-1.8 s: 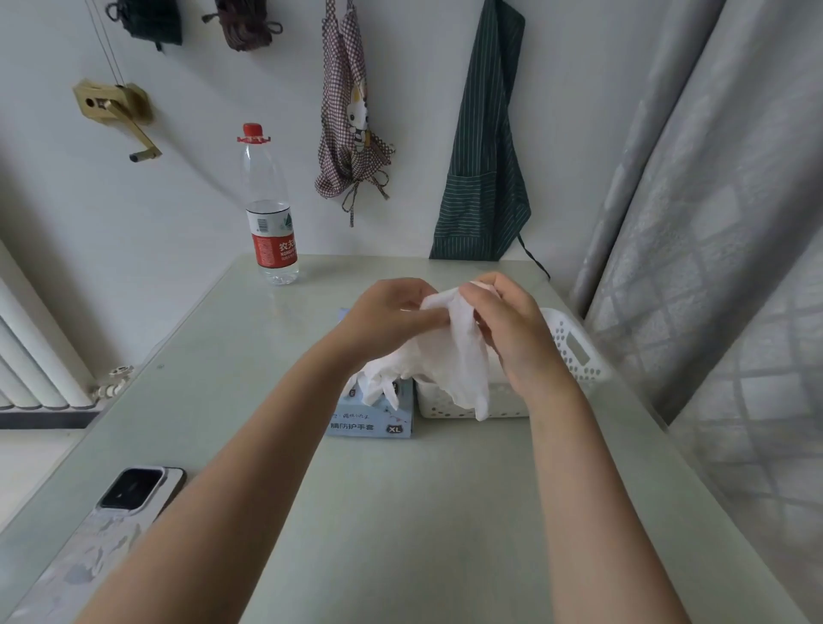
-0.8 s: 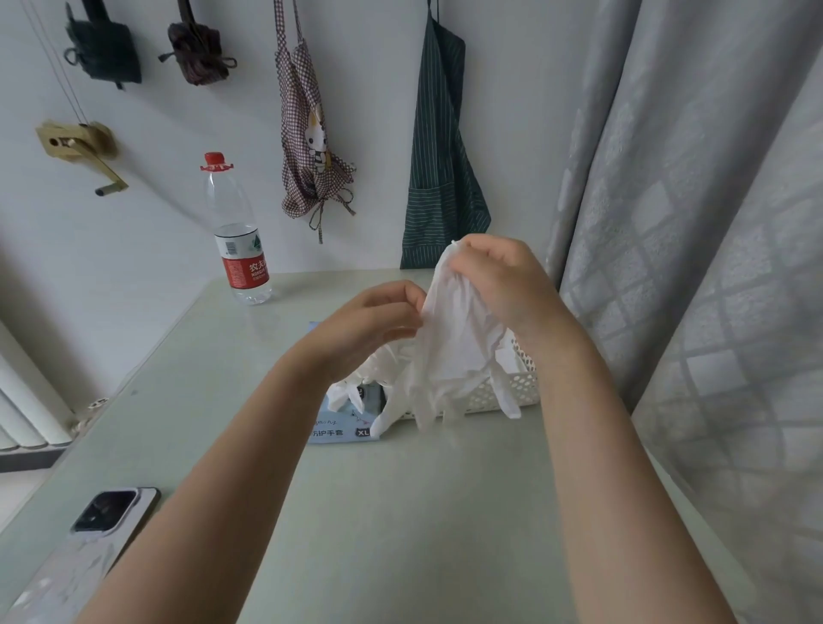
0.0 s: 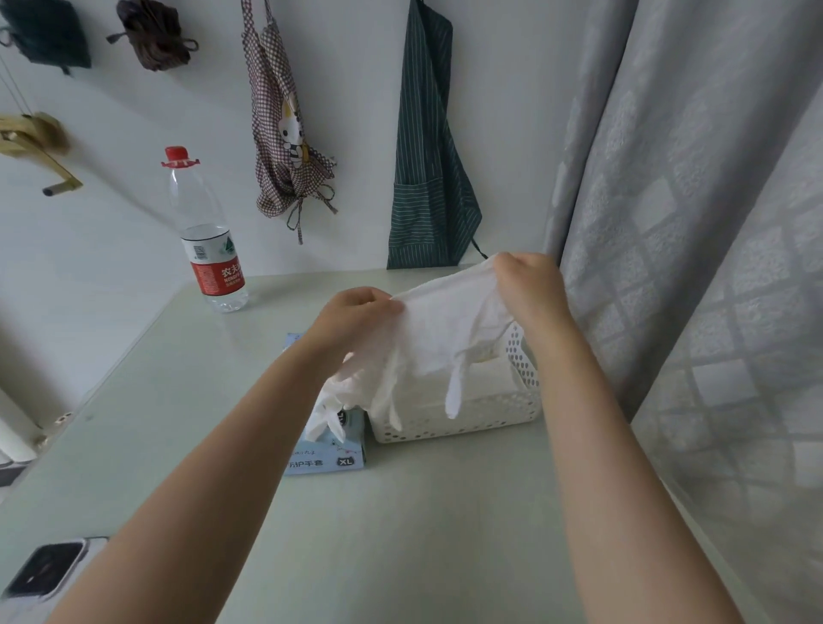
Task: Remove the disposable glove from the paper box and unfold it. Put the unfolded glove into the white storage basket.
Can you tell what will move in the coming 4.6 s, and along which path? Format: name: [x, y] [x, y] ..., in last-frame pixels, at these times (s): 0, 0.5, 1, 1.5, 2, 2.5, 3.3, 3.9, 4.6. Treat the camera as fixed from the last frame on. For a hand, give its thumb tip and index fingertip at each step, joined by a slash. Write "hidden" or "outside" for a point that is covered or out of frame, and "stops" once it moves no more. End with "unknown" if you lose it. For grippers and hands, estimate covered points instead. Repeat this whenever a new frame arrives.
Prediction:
white disposable glove: [431, 332] [463, 372] [439, 388] stops
white disposable glove: hidden hidden hidden [288, 398] [250, 408] [221, 406] [185, 393] [309, 386] [377, 333]
left hand: [402, 304]/[398, 313] [451, 338]/[449, 335] [442, 359]/[435, 351] [340, 368]/[338, 356] [296, 376]/[307, 379] [313, 339]/[305, 341] [297, 259]/[310, 273] [367, 283]/[372, 299] [355, 302]/[351, 314]
right hand: [505, 266]/[516, 278] [500, 333]/[505, 342] [518, 343]/[512, 323] [341, 391]/[356, 371] [331, 388]/[328, 384] [328, 315]/[325, 316] [297, 318]/[330, 252] [384, 239]/[387, 260] [454, 291]/[463, 306]

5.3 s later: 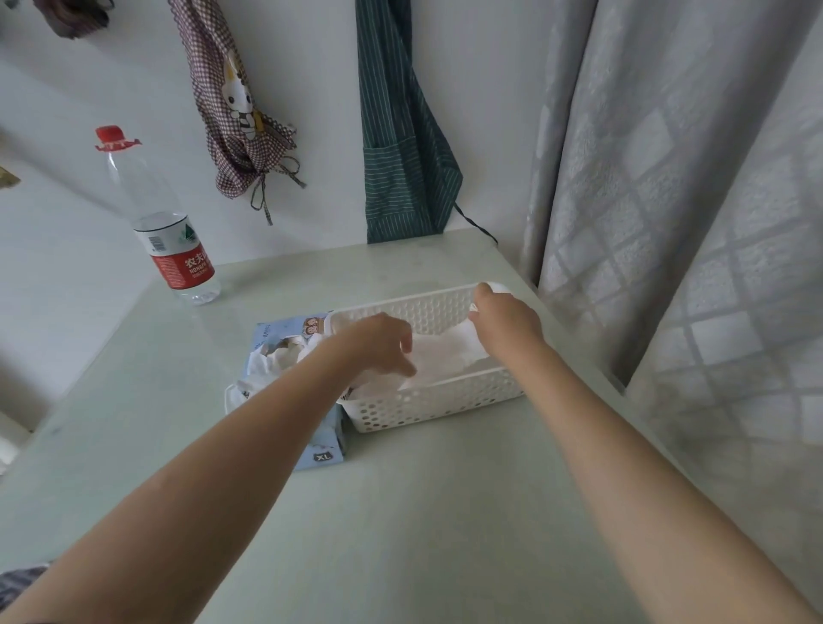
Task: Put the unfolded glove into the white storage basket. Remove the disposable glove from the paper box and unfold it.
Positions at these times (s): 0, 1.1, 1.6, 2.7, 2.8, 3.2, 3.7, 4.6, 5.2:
white disposable glove: [431, 356] [339, 421] [339, 421] [339, 421] [339, 421] [339, 421] hidden hidden hidden
white disposable glove: hidden [230, 404] [129, 403] [218, 399] [211, 407] [230, 351] [401, 344] [384, 373] [384, 373]
left hand: [409, 366]/[409, 348] [292, 386]/[285, 372] [266, 310]/[259, 322] [289, 307]/[306, 323] [292, 309]/[313, 322] [265, 292]/[270, 298] [370, 303]/[370, 300] [340, 323]/[346, 326] [261, 377]/[272, 368]
right hand: [484, 305]/[487, 299] [320, 365]/[333, 363] [263, 270]/[284, 304] [335, 217]/[360, 250] [342, 213]/[361, 246] [362, 255]/[369, 278] [483, 297]/[483, 304] [440, 299]/[434, 291] [270, 362]/[271, 371]

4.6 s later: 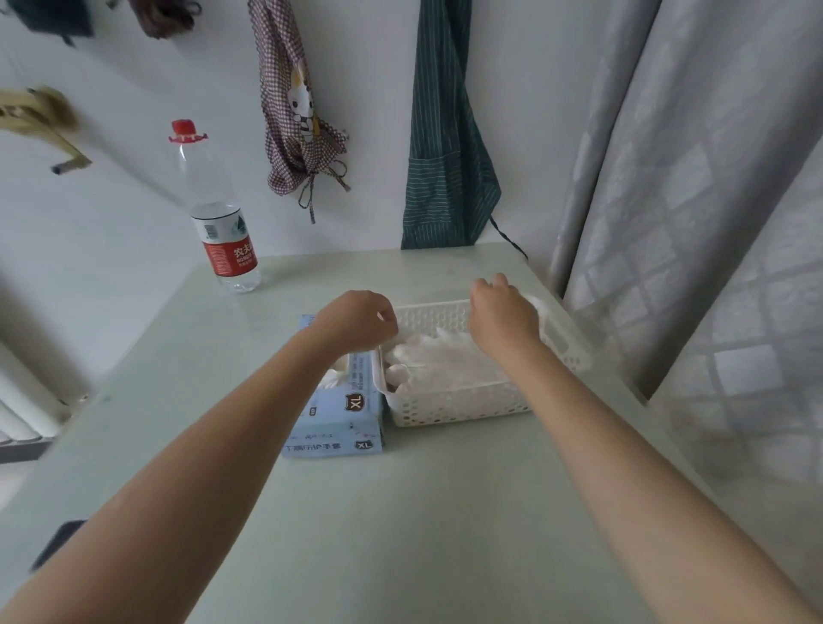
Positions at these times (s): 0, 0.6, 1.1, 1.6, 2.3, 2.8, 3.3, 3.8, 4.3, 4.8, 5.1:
white disposable glove: [334, 373] [323, 364] [305, 352] [314, 331] [300, 342] [280, 264] [400, 351] [430, 325] [485, 347] [475, 380] [475, 380]
left hand: [390, 320]/[393, 324] [313, 363]/[323, 356] [320, 384]/[322, 354] [302, 300]/[310, 305] [315, 291]/[320, 293] [318, 220]/[323, 219] [389, 293]/[417, 261] [395, 299]/[395, 315] [451, 320]/[451, 315] [446, 314]/[444, 315] [366, 315]/[367, 318]
right hand: [485, 306]/[479, 298] [324, 350]/[324, 358] [323, 286]/[318, 294] [306, 306]/[341, 281] [332, 279]/[345, 298] [357, 202]/[332, 250] [393, 230]/[377, 254] [490, 258]/[490, 263] [526, 322]/[528, 325] [523, 310]/[522, 302] [382, 332]/[388, 333]

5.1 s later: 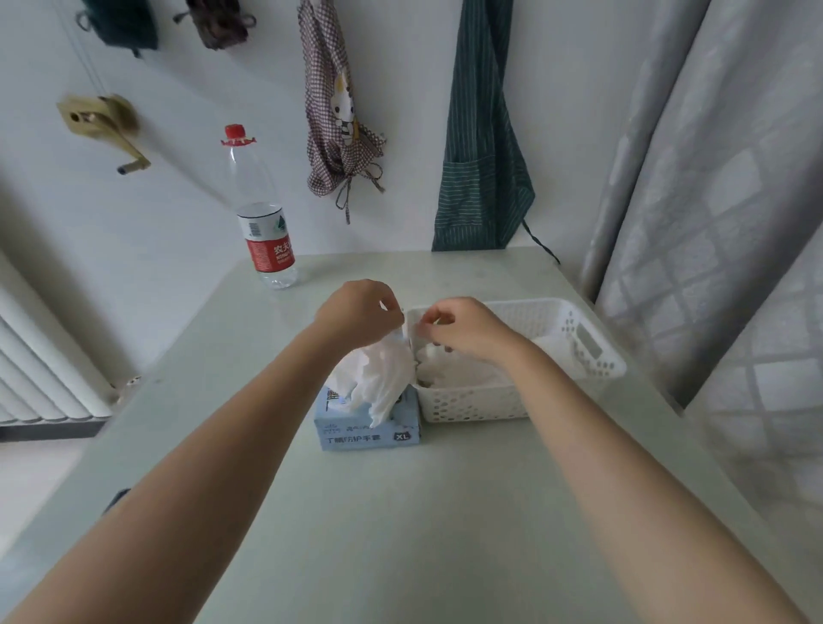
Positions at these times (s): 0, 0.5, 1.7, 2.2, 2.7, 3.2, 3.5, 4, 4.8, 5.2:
white disposable glove: [374, 373] [345, 350] [394, 333] [406, 360] [422, 352] [428, 367] [445, 381] [439, 333] [458, 322] [447, 335]
left hand: [396, 312]/[398, 315] [357, 328]/[349, 325] [378, 273]/[407, 292] [404, 275]/[411, 283] [417, 306]/[413, 311] [417, 337]/[412, 342] [435, 335]/[436, 325] [376, 295]/[386, 303] [419, 312]/[427, 318] [425, 302]/[421, 303]
right hand: [412, 328]/[418, 330] [381, 300]/[379, 306] [411, 282]/[413, 281] [407, 296]/[426, 285] [460, 259]/[467, 274] [463, 246]/[468, 269] [421, 265]/[426, 280] [497, 233]/[502, 258] [481, 237]/[477, 249] [502, 299]/[512, 309]

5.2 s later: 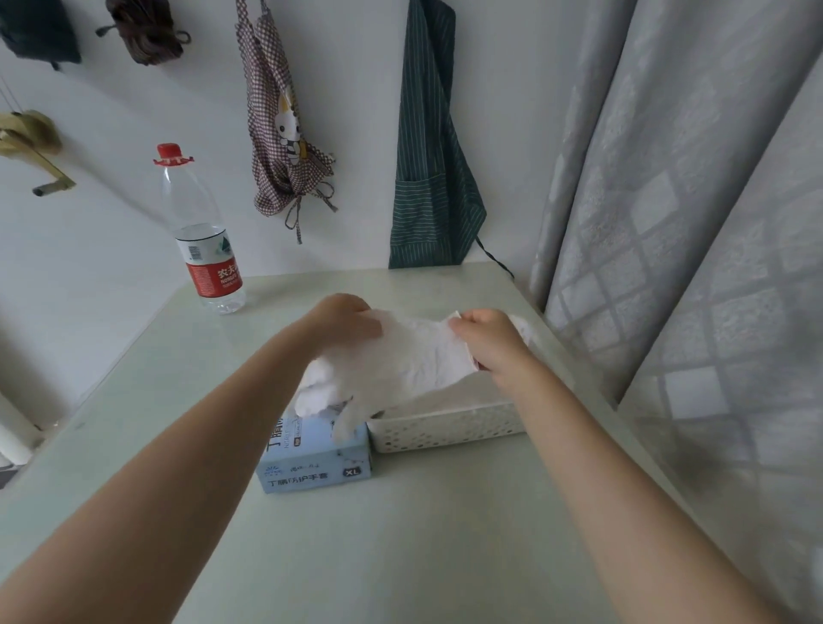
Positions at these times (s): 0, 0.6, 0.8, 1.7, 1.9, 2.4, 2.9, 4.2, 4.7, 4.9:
white disposable glove: [396, 363] [467, 376] [466, 382] [466, 382] [466, 382] [466, 382] [466, 382] hidden hidden hidden
white disposable glove: hidden [300, 369] [300, 369] [305, 371] [301, 372] [275, 341] [317, 363] [445, 371] [453, 379] [453, 379]
left hand: [376, 327]/[373, 327] [435, 390]/[434, 378] [451, 373]/[454, 373] [294, 368]/[278, 353] [277, 351]/[276, 362] [250, 288]/[271, 296] [276, 310]/[297, 285] [428, 342]/[426, 332] [420, 346]/[404, 352] [454, 402]/[441, 371]
right hand: [453, 321]/[463, 331] [531, 342]/[524, 333] [511, 347]/[497, 343] [369, 338]/[369, 350] [355, 342]/[357, 356] [303, 334]/[311, 305] [301, 314]/[316, 305] [496, 328]/[509, 339] [519, 346]/[511, 324] [495, 360]/[486, 351]

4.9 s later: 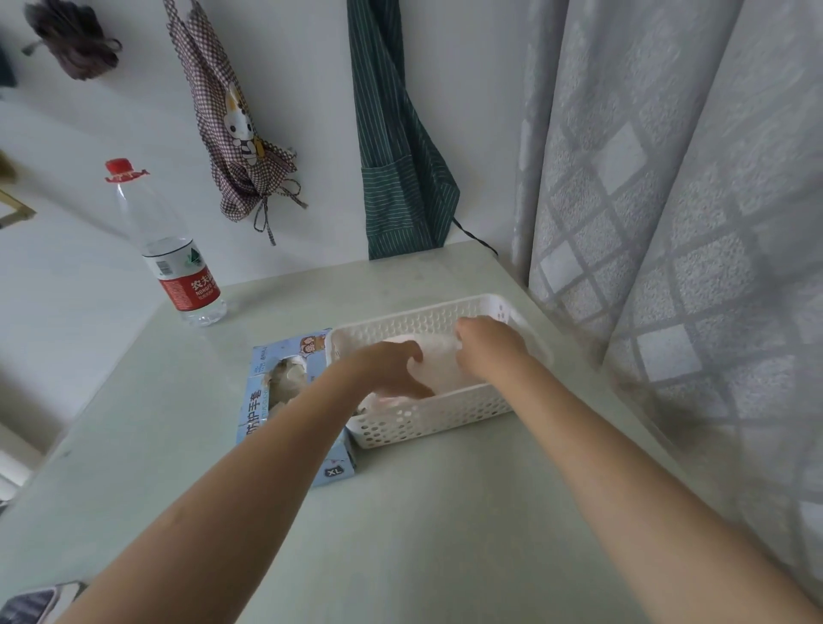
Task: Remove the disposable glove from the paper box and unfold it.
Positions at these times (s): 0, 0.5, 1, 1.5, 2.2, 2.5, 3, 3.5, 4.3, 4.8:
white disposable glove: [288, 382] [288, 382] [282, 390] [283, 394] [294, 383] [299, 391] [289, 405] [285, 395] [296, 387] [290, 398]
light blue paper glove box: [291, 412] [291, 412] [295, 427] [288, 431] [289, 430] [296, 429] [281, 453] [281, 451] [268, 460] [270, 461]
left hand: [433, 390]/[420, 359] [286, 350]/[293, 349] [268, 407]/[267, 385] [293, 430]/[277, 402] [297, 452]/[268, 371] [311, 429]/[282, 370] [289, 452]/[277, 395] [298, 427]/[278, 413] [290, 455]/[267, 362] [257, 374]/[252, 380]
right hand: [472, 343]/[463, 334] [356, 334]/[353, 343] [273, 388]/[277, 392] [275, 382]/[272, 386] [290, 336]/[285, 343] [292, 395]/[306, 391] [269, 401]/[277, 409] [281, 365]/[271, 370] [290, 325]/[291, 333] [271, 376]/[299, 358]

